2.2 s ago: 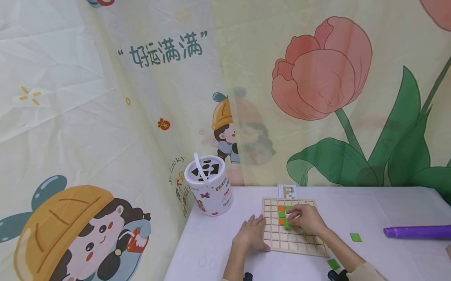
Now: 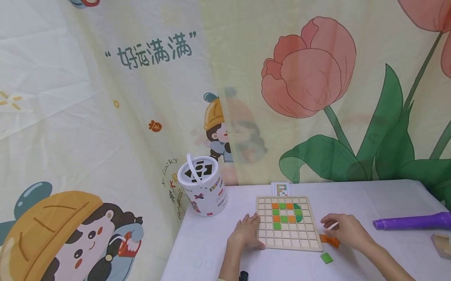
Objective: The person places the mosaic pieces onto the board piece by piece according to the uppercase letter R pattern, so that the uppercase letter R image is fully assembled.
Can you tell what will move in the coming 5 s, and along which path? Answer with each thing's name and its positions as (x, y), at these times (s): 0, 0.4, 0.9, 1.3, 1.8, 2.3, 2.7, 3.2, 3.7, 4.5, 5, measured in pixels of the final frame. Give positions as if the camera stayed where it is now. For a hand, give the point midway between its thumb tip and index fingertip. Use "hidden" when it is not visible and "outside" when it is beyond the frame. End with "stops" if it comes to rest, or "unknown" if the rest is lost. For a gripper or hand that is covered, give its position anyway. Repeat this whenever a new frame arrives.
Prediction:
orange square tile: (334, 243) (334, 242) (329, 237) (327, 228) (308, 222) (293, 222) (286, 225) stops
right hand: (324, 229) (334, 242) (331, 237) (327, 227) (309, 217) (294, 218) (286, 220) (285, 224) (289, 224) (326, 236) (334, 239)

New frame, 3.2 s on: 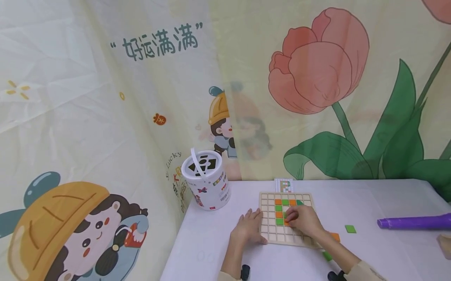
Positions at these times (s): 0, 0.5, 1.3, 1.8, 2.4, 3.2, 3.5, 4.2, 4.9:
green square tile: (327, 256) (327, 256) (327, 256) (327, 256) (329, 255) (323, 244) (315, 235) (301, 229) (296, 231)
right hand: (287, 220) (292, 221) (329, 234) (337, 237) (329, 255) (323, 241) (314, 231) (300, 225) (297, 228)

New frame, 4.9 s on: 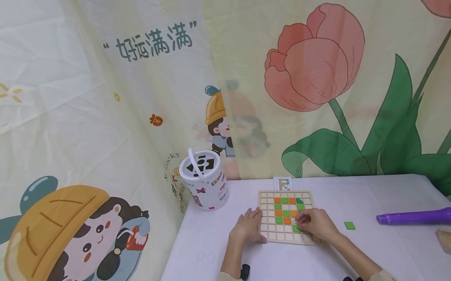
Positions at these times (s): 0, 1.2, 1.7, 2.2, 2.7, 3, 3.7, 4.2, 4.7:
orange square tile: hidden (334, 233) (336, 234) (331, 234) (317, 231) (312, 233) (307, 238) stops
right hand: (297, 226) (330, 231) (335, 233) (330, 229) (316, 226) (309, 229) (305, 233) (320, 225) (344, 227)

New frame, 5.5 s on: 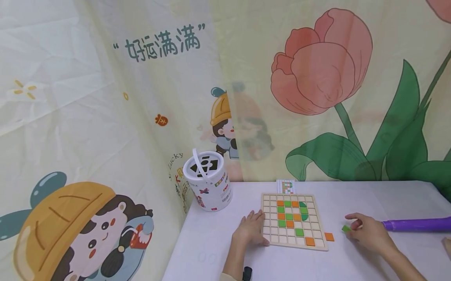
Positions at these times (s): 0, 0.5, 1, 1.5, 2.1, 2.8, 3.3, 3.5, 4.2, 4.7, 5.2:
green square tile: (345, 229) (338, 228) (332, 240) stops
orange square tile: (329, 237) (329, 237) (329, 237) (336, 234) (327, 229) (317, 224) (300, 221) (297, 223) (285, 228) (282, 231) (282, 231)
right hand: (346, 227) (338, 224) (330, 237) (329, 239) (332, 231) (316, 220) (301, 218) (297, 219) (284, 224) (281, 228) (289, 224)

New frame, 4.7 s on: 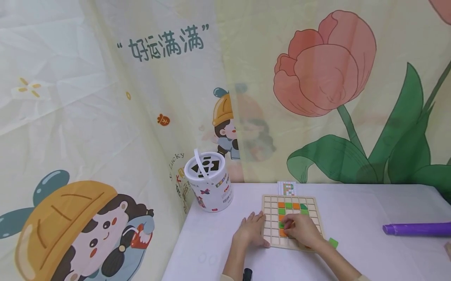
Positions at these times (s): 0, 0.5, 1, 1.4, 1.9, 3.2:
green square tile: (333, 243) (333, 243) (333, 243) (333, 244) (332, 243) (308, 232)
right hand: (282, 229) (290, 226) (314, 225) (327, 233) (328, 240) (305, 228)

